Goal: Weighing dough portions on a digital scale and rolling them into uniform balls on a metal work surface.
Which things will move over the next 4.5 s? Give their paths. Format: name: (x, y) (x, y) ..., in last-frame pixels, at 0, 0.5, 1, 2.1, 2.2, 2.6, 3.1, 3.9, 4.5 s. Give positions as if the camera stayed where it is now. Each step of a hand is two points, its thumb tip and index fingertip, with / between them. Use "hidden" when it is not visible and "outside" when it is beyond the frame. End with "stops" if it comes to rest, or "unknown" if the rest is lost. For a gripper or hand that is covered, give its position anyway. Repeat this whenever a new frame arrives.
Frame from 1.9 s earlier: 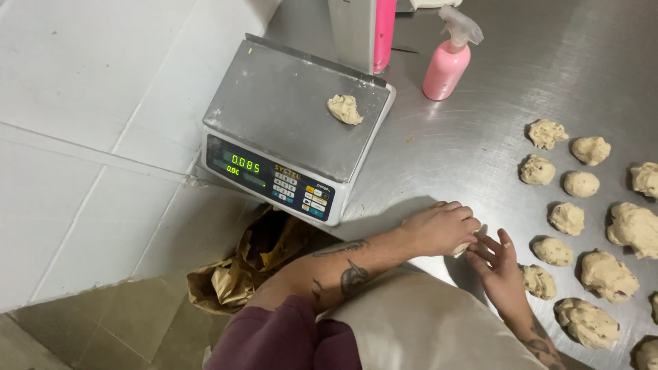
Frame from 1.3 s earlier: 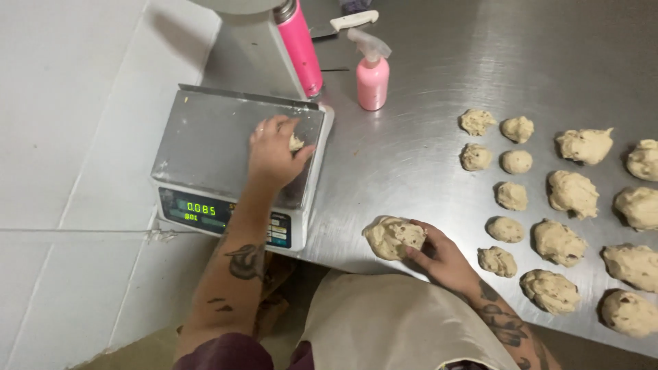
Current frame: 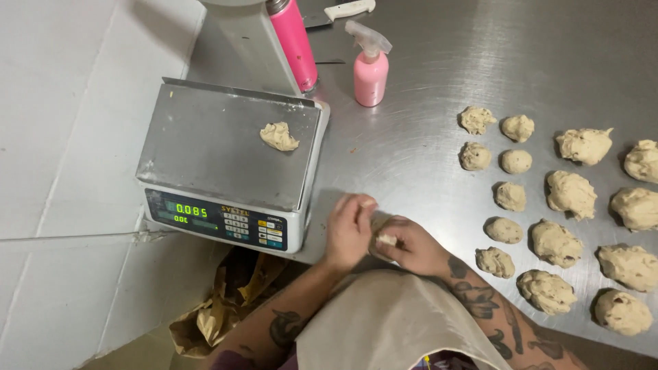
large dough lump: (385, 236) (384, 241) (384, 241) (420, 242) (428, 246) (452, 257) (452, 257) (405, 245) (421, 251)
small dough portion: (279, 137) (279, 137) (279, 137) (374, 178) (431, 186) (464, 189) stops
left hand: (371, 205)/(373, 204) (242, 134)/(254, 146) (338, 190)/(340, 185) (372, 169)/(381, 160) (435, 194)/(436, 174) (472, 197)/(467, 191) (455, 176)/(458, 166) (406, 192)/(385, 203) (454, 247)/(430, 244)
right hand: (372, 248)/(378, 250) (396, 239)/(391, 235) (400, 222)/(404, 203) (420, 249)/(424, 231) (423, 259)/(426, 238) (455, 278)/(454, 265) (459, 276)/(454, 269) (385, 250)/(390, 229) (393, 262)/(390, 225)

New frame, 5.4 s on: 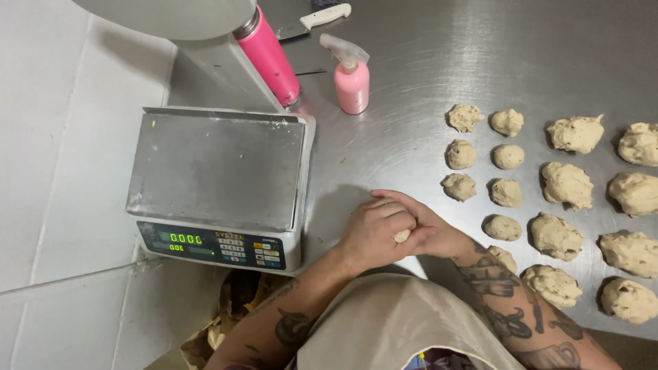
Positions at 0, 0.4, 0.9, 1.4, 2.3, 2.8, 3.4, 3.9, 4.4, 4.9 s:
large dough lump: (402, 237) (385, 252) (376, 274) (381, 267) (385, 268) (399, 268) (385, 257) (373, 247) (388, 258) (369, 245)
small dough portion: hidden hidden (357, 235) (246, 178) (246, 178) (419, 224) (452, 221) stops
left hand: (427, 226)/(411, 228) (411, 236)/(391, 243) (383, 219)/(370, 239) (293, 203)/(295, 205) (378, 232)/(373, 214) (423, 239)/(415, 199) (435, 275)/(418, 271) (362, 178)/(356, 205) (400, 243)/(390, 234) (379, 174)/(356, 188)
right hand: (390, 257)/(375, 189) (366, 241)/(363, 212) (354, 254)/(371, 248) (376, 252)/(389, 245) (388, 282)/(393, 240) (384, 282)/(389, 239) (454, 279)/(445, 233) (367, 257)/(372, 241) (374, 286)/(396, 209) (363, 252)/(373, 244)

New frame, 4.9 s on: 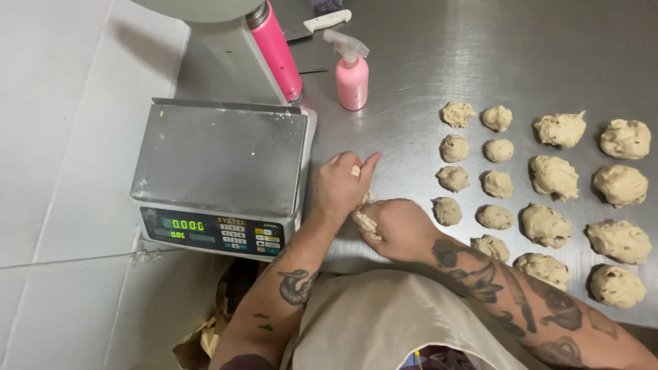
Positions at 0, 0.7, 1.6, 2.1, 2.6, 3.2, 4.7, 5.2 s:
large dough lump: (367, 222) (397, 226) (367, 238) (397, 241) (553, 277) (428, 258) (378, 228) (377, 241)
small dough portion: (356, 172) (250, 154) (234, 167) (246, 164) (453, 250) (445, 247) stops
left hand: (377, 157)/(356, 171) (283, 155)/(269, 164) (362, 236)/(351, 236) (247, 176)/(242, 155) (445, 267)/(457, 254) (451, 248)/(431, 249) (376, 220)/(368, 186) (374, 231)/(376, 224)
right hand: (361, 234)/(371, 228) (382, 214)/(379, 235) (363, 272)/(359, 230) (391, 269)/(392, 236) (529, 297)/(553, 272) (405, 273)/(412, 192) (390, 200)/(364, 197) (382, 207)/(365, 202)

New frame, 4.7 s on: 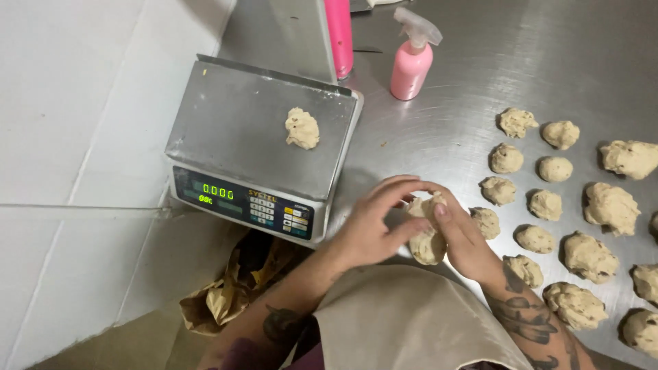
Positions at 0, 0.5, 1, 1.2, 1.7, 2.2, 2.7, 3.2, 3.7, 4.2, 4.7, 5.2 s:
large dough lump: (428, 231) (414, 242) (387, 238) (394, 236) (412, 237) (413, 233) (415, 229) (406, 269) (417, 265) (428, 258) (419, 249) (426, 248)
small dough portion: (301, 127) (301, 127) (310, 127) (307, 130) (489, 108) (476, 109) stops
small dough portion: hidden hidden hidden hidden hidden hidden hidden (397, 195) (272, 131) (272, 145) stops
left hand: (428, 223)/(426, 186) (416, 232)/(418, 224) (329, 144)/(310, 115) (313, 140)/(307, 118) (508, 104)/(500, 98) (428, 254)/(421, 246) (431, 157)/(413, 191) (443, 198)/(402, 210) (271, 140)/(274, 143) (432, 252)/(436, 240) (328, 108)/(332, 110) (232, 89)/(238, 91)
right hand: (448, 205)/(414, 196) (426, 207)/(407, 198) (394, 231)/(389, 221) (395, 242)/(393, 225) (417, 245)/(412, 231) (445, 247)/(434, 232) (397, 239)/(397, 224) (375, 244)/(371, 234) (395, 256)/(392, 258) (457, 201)/(421, 200) (402, 252)/(399, 241) (410, 243)/(407, 233)

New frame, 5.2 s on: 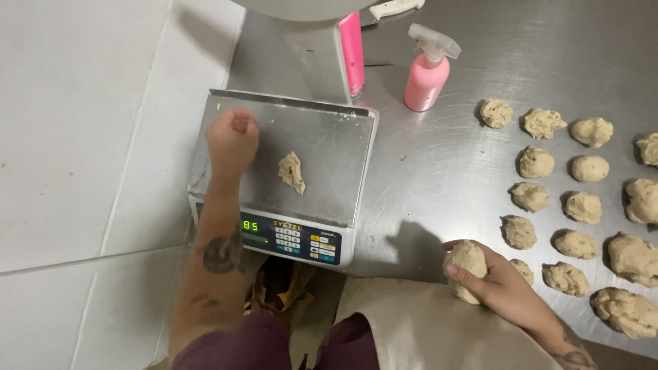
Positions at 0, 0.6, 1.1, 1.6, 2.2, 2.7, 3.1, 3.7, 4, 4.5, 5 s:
large dough lump: (466, 270) (463, 306) (461, 346) (483, 278) (456, 273) (432, 269) (432, 269) hidden hidden hidden (443, 257)
dough scrap: hidden hidden (387, 210) (251, 180) (444, 283) (450, 306) (454, 271) (451, 273) (446, 255) (440, 254) hidden
left hand: (247, 122)/(253, 123) (471, 273)/(442, 273) (386, 188)/(374, 212) (204, 166)/(243, 173) (451, 301)/(449, 276) (332, 205)/(337, 203) (313, 189)/(276, 161) (460, 282)/(457, 270) (446, 255)/(453, 244) (444, 269)/(449, 242) (299, 178)/(306, 171)
right hand: (448, 266)/(442, 253) (445, 283)/(441, 208) (441, 349)/(439, 342) (466, 263)/(470, 278) (446, 277)/(426, 256) (451, 306)/(455, 320) (454, 274)/(458, 292) (454, 262)/(448, 275) (460, 247)/(442, 247) (463, 263)/(431, 225) (452, 258)/(436, 245)

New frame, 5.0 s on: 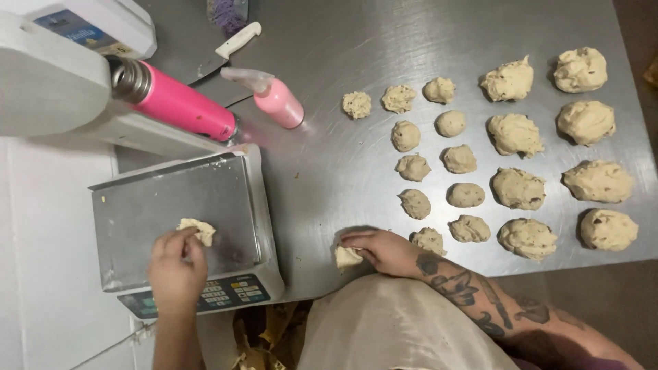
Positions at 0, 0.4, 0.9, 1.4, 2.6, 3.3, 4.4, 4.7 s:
large dough lump: (347, 256) (350, 254) (352, 248) (365, 250) (344, 253) (354, 286) (346, 251) (206, 243)
small dough portion: (196, 231) (188, 220) (366, 146) stops
small dough portion: hidden hidden hidden hidden (162, 236) (161, 253) (153, 260) (257, 307)
left hand: (192, 237)/(194, 228) (193, 227)/(173, 212) (378, 165)/(367, 146) (352, 221)/(364, 236) (195, 229)/(187, 223) (353, 279)/(349, 265) (176, 238)/(174, 233) (274, 292)/(282, 260)
right hand: (358, 252)/(340, 246) (360, 251)/(342, 242) (376, 247)/(358, 217) (368, 286)/(364, 215) (332, 262)/(333, 253) (365, 261)/(344, 226) (353, 228)/(345, 232) (307, 273)/(293, 246)

